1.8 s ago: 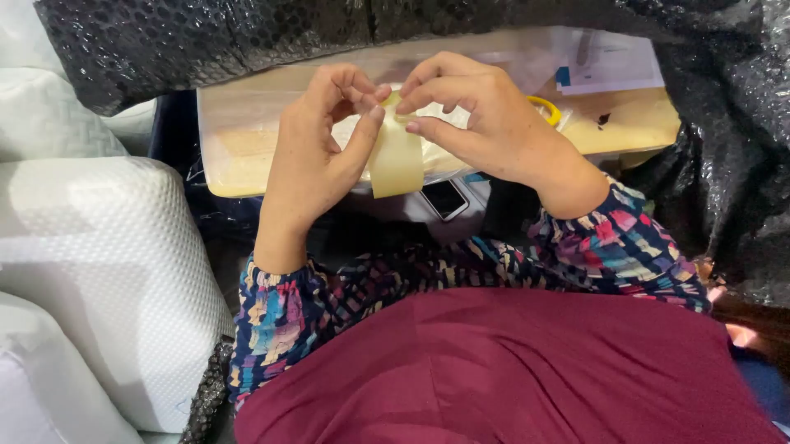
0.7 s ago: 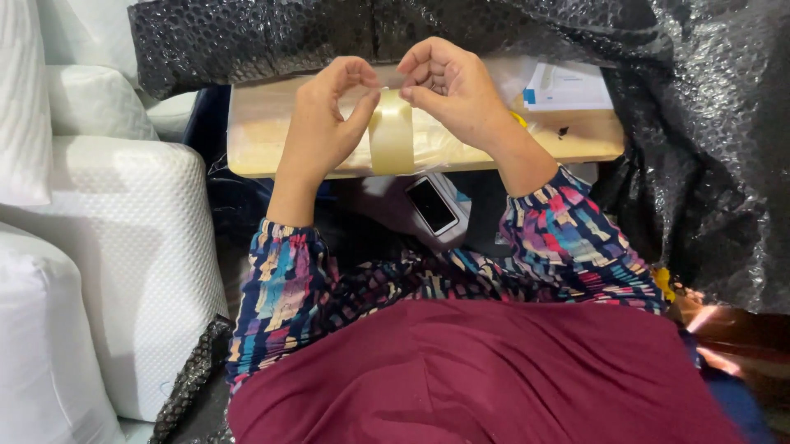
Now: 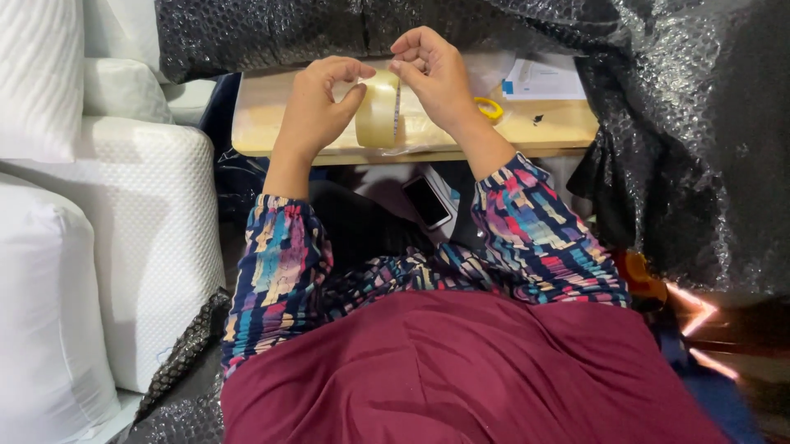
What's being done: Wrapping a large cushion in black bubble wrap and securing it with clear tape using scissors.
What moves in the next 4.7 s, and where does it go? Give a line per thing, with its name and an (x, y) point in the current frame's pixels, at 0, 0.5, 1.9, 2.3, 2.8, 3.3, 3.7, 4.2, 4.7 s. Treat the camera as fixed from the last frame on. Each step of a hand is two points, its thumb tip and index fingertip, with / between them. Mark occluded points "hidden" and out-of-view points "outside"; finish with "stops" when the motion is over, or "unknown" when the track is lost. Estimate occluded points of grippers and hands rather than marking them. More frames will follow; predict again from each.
roll of clear tape: (379, 110) (380, 116) (356, 100) (359, 87) (359, 79) (362, 93) (363, 90) (363, 88) (360, 84)
left hand: (358, 92)/(369, 78) (356, 100)/(354, 69) (334, 78)/(335, 68) (341, 78)/(341, 66) (345, 72)/(343, 58) (346, 75)/(351, 65) (358, 80)/(360, 58) (352, 71)/(357, 71) (351, 74)/(372, 59)
right hand: (395, 68)/(395, 53) (395, 82)/(395, 67) (381, 60)/(381, 50) (376, 55)/(378, 36) (386, 61)/(389, 42) (392, 71)/(401, 42) (393, 67)/(401, 34) (393, 66)/(400, 33) (413, 73)/(415, 19)

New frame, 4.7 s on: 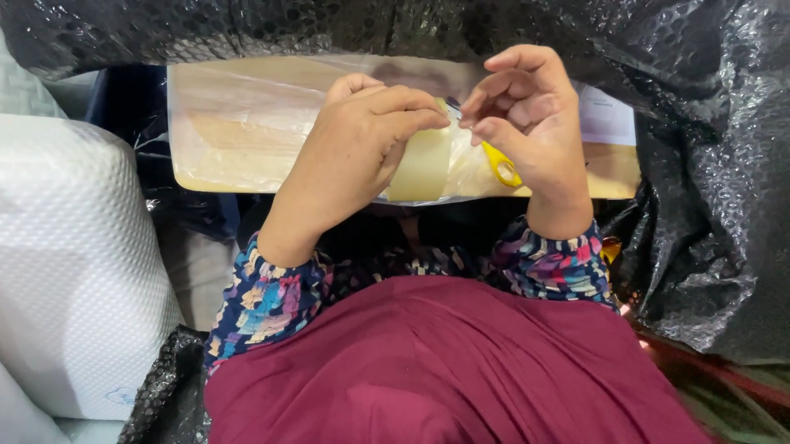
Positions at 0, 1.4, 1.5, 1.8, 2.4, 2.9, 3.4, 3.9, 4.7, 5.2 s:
roll of clear tape: (420, 157) (437, 160) (437, 159) (438, 158) (435, 152) (433, 153) (436, 152) (441, 151) (438, 146) (433, 151)
yellow-handled scissors: (492, 155) (522, 142) (520, 138) (512, 133) (503, 124) (502, 123) (500, 122) (500, 123) (490, 120) (509, 141)
small piece of clear tape: hidden hidden hidden hidden hidden hidden (464, 101) (462, 95) (453, 57) (436, 45)
left hand: (405, 138)/(442, 127) (416, 132)/(445, 120) (417, 131)/(446, 119) (418, 131)/(447, 119) (416, 131)/(448, 120) (409, 130)/(445, 115) (418, 128)/(461, 105) (418, 121)/(458, 99) (422, 105)/(454, 69) (420, 100)/(440, 53)
right hand: (476, 131)/(498, 64) (555, 173)/(535, 127) (554, 170)/(536, 121) (550, 166)/(526, 117) (542, 155)/(514, 105) (541, 153)/(514, 105) (541, 147)/(513, 106) (540, 149)/(512, 106) (526, 140)/(505, 107) (525, 160)/(519, 133)

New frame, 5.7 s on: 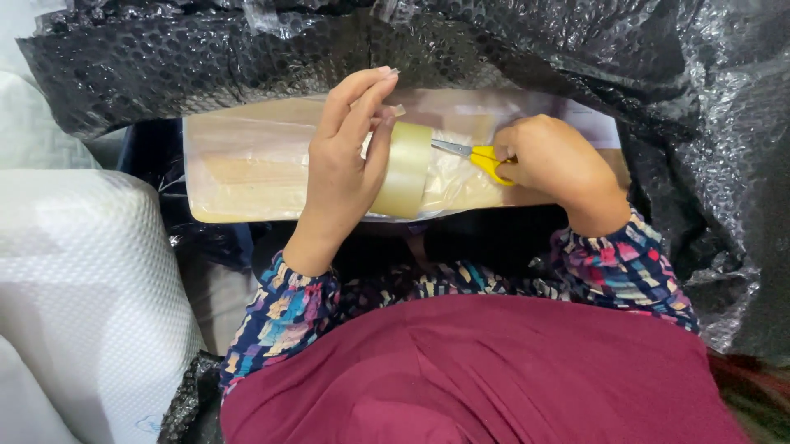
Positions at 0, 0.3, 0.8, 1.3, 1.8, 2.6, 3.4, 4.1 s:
roll of clear tape: (402, 170) (404, 171) (397, 177) (443, 184) stops
yellow-handled scissors: (479, 155) (521, 164) stops
black bubble wrap around cushion: (370, 39) (370, 39) (370, 39) (370, 39) (370, 39) outside stops
small piece of clear tape: (395, 111) (397, 109) (359, 113) (466, 130) (532, 145) (598, 92) outside outside
small piece of clear tape: (393, 72) (394, 69) (317, 55) (464, 72) (547, 82) outside outside hidden
left hand: (393, 120)/(396, 78) (398, 120)/(399, 76) (361, 125)/(322, 65) (469, 137)/(469, 79) (531, 154)/(552, 91) (516, 27)/outside outside outside
right hand: (505, 170)/(509, 161) (442, 162)/(442, 111) (396, 145)/(412, 134) (477, 151)/(478, 136) (533, 158)/(536, 150) (609, 86)/(671, 41) outside outside

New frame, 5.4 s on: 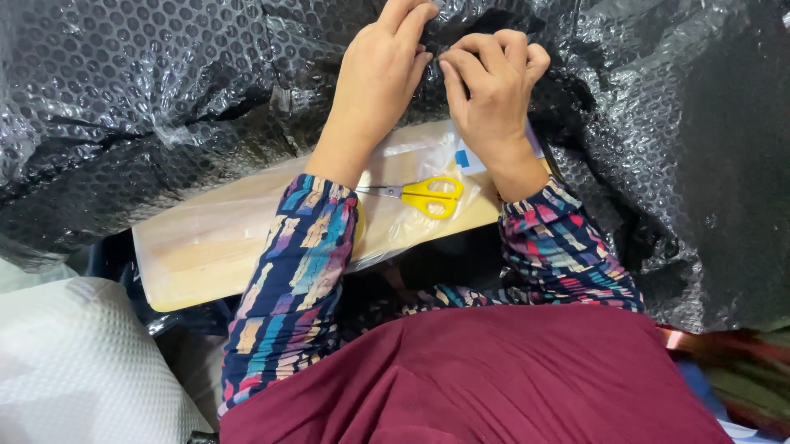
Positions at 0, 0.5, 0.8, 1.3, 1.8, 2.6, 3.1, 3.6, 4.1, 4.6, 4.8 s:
black bubble wrap around cushion: (284, 80) (276, 84) (281, 91) (339, 82) (293, 80) (301, 82) (293, 79) stops
small piece of clear tape: (442, 59) (441, 65) (432, 72) hidden hidden hidden hidden hidden hidden hidden hidden
small piece of clear tape: hidden (432, 11) (164, 51) hidden hidden (10, 144) outside (12, 134) (7, 125) stops
left hand: (421, 57)/(433, 8) (421, 63)/(431, 17) (213, 90)/(173, 59) (24, 199)/outside (48, 191)/outside (69, 181)/(14, 149) (71, 179)/outside (102, 160)/(22, 138) (103, 154)/(12, 130) (99, 153)/(10, 129) (93, 152)/(16, 129)
right hand: (445, 61)/(442, 56) (439, 78)/(438, 51) (433, 87)/(436, 57) (212, 144)/(184, 122) (79, 176)/outside (67, 148)/(17, 120) (83, 133)/(42, 119) (78, 130)/(40, 112) (47, 118)/(45, 123) (84, 126)/(79, 133) (92, 129)/(86, 135)

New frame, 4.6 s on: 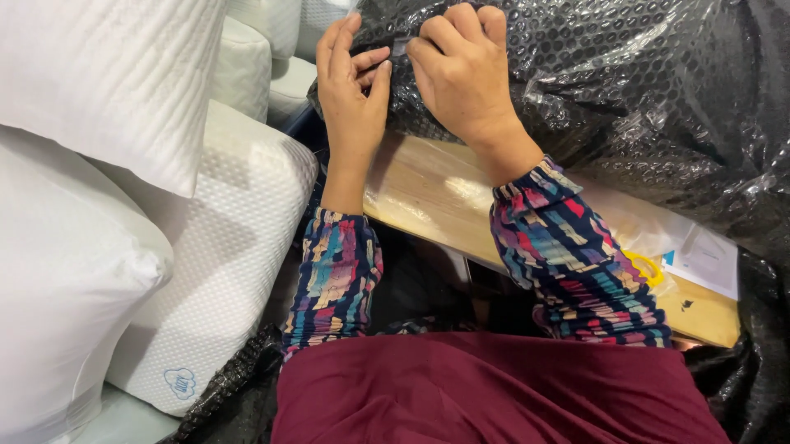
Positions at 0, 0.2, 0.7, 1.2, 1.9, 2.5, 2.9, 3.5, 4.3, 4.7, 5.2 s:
black bubble wrap around cushion: (574, 92) (571, 91) (565, 89) (566, 89) (563, 89) (561, 89) (556, 92) (555, 89) (554, 91) (555, 94) (574, 103)
small piece of clear tape: (354, 14) (355, 16) (352, 18) (362, 23) (384, 49) (392, 53) (390, 53) (392, 48) (393, 60) (396, 66) (380, 64)
left hand: (387, 66)/(358, 18) (385, 63)/(360, 20) (390, 62)/(357, 18) (394, 70)/(367, 28) (394, 73)/(386, 61) (396, 75)/(388, 66) (391, 78)/(370, 52) (390, 78)/(381, 51) (383, 67)/(378, 64) (389, 70)/(377, 63) (415, 90)/(400, 54)
right hand: (415, 43)/(410, 47) (416, 49)/(411, 51) (414, 70)/(403, 60) (413, 42)/(402, 30) (394, 47)/(382, 4) (404, 43)/outside (402, 41)/(382, 26) (404, 48)/(388, 30) (406, 61)/(406, 69) (410, 75)/(409, 81) (424, 75)/(411, 56)

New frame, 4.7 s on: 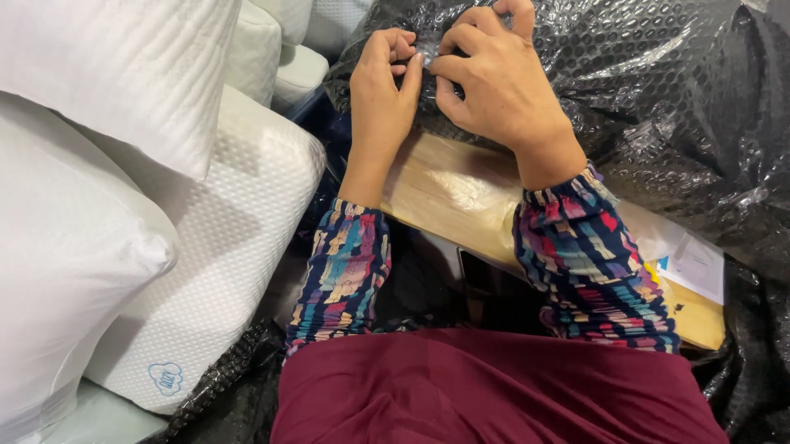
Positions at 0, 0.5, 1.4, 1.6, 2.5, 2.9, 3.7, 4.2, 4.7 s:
roll of clear tape: hidden hidden (537, 237) (537, 237) (537, 237) (537, 237) (537, 237) (537, 237) (520, 236)
black bubble wrap around cushion: (586, 99) (608, 109) (627, 112) (610, 116) (615, 134) (613, 133) (631, 143) (620, 170) (620, 170)
small piece of clear tape: (427, 57) (409, 56) (377, 55) stops
left hand: (421, 60)/(410, 52) (444, 83)/(434, 44) (564, 99)/(565, 92) (568, 109)/(571, 107) (592, 125)/(575, 117) (587, 120)/(600, 102) (601, 123)/(603, 105) (593, 166)/(605, 160) (536, 272)/(530, 245)
right hand: (443, 67)/(441, 73) (460, 68)/(451, 48) (632, 129)/(645, 111) (619, 117)/(625, 120) (637, 116)/(642, 116) (624, 130)/(636, 117) (666, 135)/(674, 122) (597, 249)/(594, 233) (582, 256)/(581, 247)

